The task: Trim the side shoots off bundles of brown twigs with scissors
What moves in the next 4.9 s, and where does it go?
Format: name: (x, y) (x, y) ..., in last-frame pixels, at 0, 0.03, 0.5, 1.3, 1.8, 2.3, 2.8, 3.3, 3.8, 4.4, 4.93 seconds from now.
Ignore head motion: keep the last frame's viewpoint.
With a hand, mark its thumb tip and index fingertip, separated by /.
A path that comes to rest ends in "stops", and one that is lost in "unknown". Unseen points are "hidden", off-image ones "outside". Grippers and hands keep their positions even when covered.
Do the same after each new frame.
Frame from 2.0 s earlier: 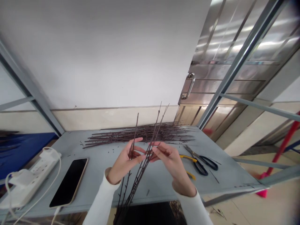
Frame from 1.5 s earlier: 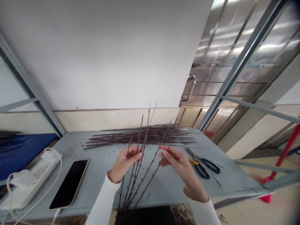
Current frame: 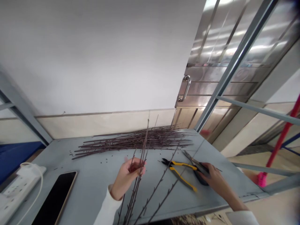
small bunch of brown twigs: (138, 178) (138, 178) (141, 183) (140, 193) (141, 198) (142, 200) (139, 201) (141, 195) (150, 195) (140, 195) (139, 194)
dark-handled scissors: (197, 166) (197, 166) (206, 162) (184, 176) (187, 187) (186, 185) (186, 180) (179, 182) (178, 179) (177, 176) (177, 170)
left hand: (146, 167)/(144, 166) (146, 167)/(144, 166) (148, 171)/(147, 170) (149, 182)/(147, 178) (154, 184)/(146, 184) (153, 185)/(141, 184) (156, 189)/(146, 190) (148, 177)/(145, 191) (147, 181)/(155, 178) (148, 179)/(150, 174) (151, 176)/(152, 169)
right hand: (199, 170)/(201, 166) (199, 170)/(202, 167) (208, 167)/(211, 163) (178, 182)/(171, 164) (180, 194)/(176, 174) (174, 190)/(182, 178) (177, 180)/(180, 172) (170, 180)/(176, 173) unknown

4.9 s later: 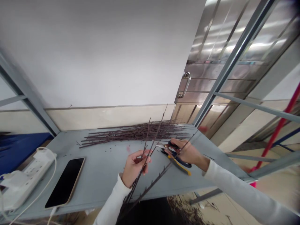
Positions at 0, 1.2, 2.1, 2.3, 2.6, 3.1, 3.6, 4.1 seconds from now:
small bunch of brown twigs: (141, 171) (152, 175) (144, 166) (144, 168) (143, 169) stops
dark-handled scissors: (173, 152) (182, 165) (195, 160) (196, 156) (194, 155) stops
yellow-handled cutting pliers: (176, 159) (176, 159) (176, 159) (176, 159) (176, 159) (175, 156) (169, 144) (170, 143)
left hand: (151, 157)/(152, 153) (153, 163)/(156, 165) (146, 156)/(147, 151) (148, 159)/(149, 153) (146, 159)/(148, 153) (147, 158)/(148, 153) (145, 157)/(146, 153) (148, 157)/(149, 155)
right hand: (167, 150)/(173, 150) (170, 163)/(177, 164) (188, 159)/(193, 157) (193, 155)/(197, 155) (194, 155)/(194, 152) (178, 167)/(175, 156) (170, 158)/(166, 151) (170, 156)/(165, 148)

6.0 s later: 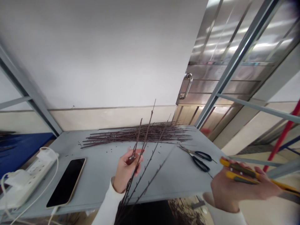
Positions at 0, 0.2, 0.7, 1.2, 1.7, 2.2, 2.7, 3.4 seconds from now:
small bunch of brown twigs: (135, 170) (135, 171) (136, 173) (138, 172) (135, 171) (139, 175) (142, 174) (142, 171)
yellow-handled cutting pliers: (251, 176) (218, 157) (171, 161) (176, 161) stops
left hand: (144, 155)/(143, 152) (145, 157)/(145, 154) (147, 156)/(150, 156) (148, 156)/(152, 157) (143, 151)/(146, 154) (140, 150)/(142, 151) (148, 159)/(146, 157) (150, 165)/(148, 165)
right hand: (241, 164)/(230, 151) (206, 155)/(208, 152) (170, 167)/(173, 160) (167, 154)/(158, 155) (180, 153)/(164, 160) (187, 150)/(173, 160) (166, 153)/(161, 152) (192, 145)/(173, 143)

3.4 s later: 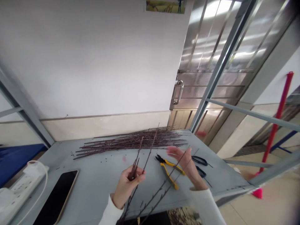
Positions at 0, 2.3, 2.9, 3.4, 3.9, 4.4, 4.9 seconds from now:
small bunch of brown twigs: (136, 181) (136, 183) (138, 184) (139, 189) (139, 187) (138, 185) (144, 190)
dark-handled scissors: (195, 162) (189, 160) (190, 158) (188, 155) (184, 152) (192, 158) (193, 159)
left hand: (144, 174)/(143, 175) (146, 181)/(144, 184) (147, 179)/(146, 180) (148, 184)/(150, 184) (149, 182)/(152, 183) (148, 178)/(150, 176) (148, 178)/(151, 180)
right hand: (185, 151)/(168, 150) (180, 162)/(181, 154) (183, 157)/(192, 155) (180, 160)/(186, 151) (177, 159)/(185, 150) (183, 162)/(193, 156) unknown

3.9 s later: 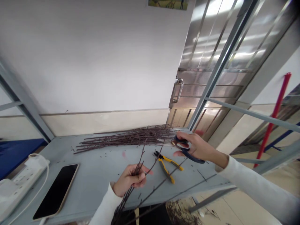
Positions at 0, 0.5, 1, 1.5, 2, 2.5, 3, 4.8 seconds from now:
small bunch of brown twigs: (138, 179) (137, 177) (143, 181) (145, 182) (141, 180) (131, 178) (130, 176) (129, 182)
dark-handled scissors: (182, 148) (189, 153) (190, 153) (190, 154) (190, 155) (193, 163) (186, 159) (185, 159)
left hand: (147, 174)/(150, 176) (146, 171)/(149, 169) (146, 171)/(150, 173) (141, 180)/(150, 171) (139, 175)/(144, 169) (132, 167)/(134, 165) (133, 169)/(134, 167) (135, 176)/(138, 175)
right hand: (175, 154)/(183, 145) (180, 156)/(190, 151) unknown

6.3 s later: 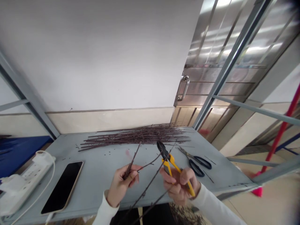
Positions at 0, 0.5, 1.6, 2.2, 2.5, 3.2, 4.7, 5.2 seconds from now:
small bunch of brown twigs: (129, 178) (130, 183) (118, 179) (120, 183) (124, 185) (125, 184) (127, 189) (127, 188)
yellow-handled cutting pliers: (171, 162) hidden (186, 165) (174, 160) (169, 164) (168, 167) stops
left hand: (138, 171)/(140, 170) (140, 176)/(144, 178) (128, 171)/(133, 169) (130, 175)/(135, 172) (133, 177)/(138, 175) (134, 177)/(139, 176) (136, 180)/(142, 178) (138, 183)/(144, 183)

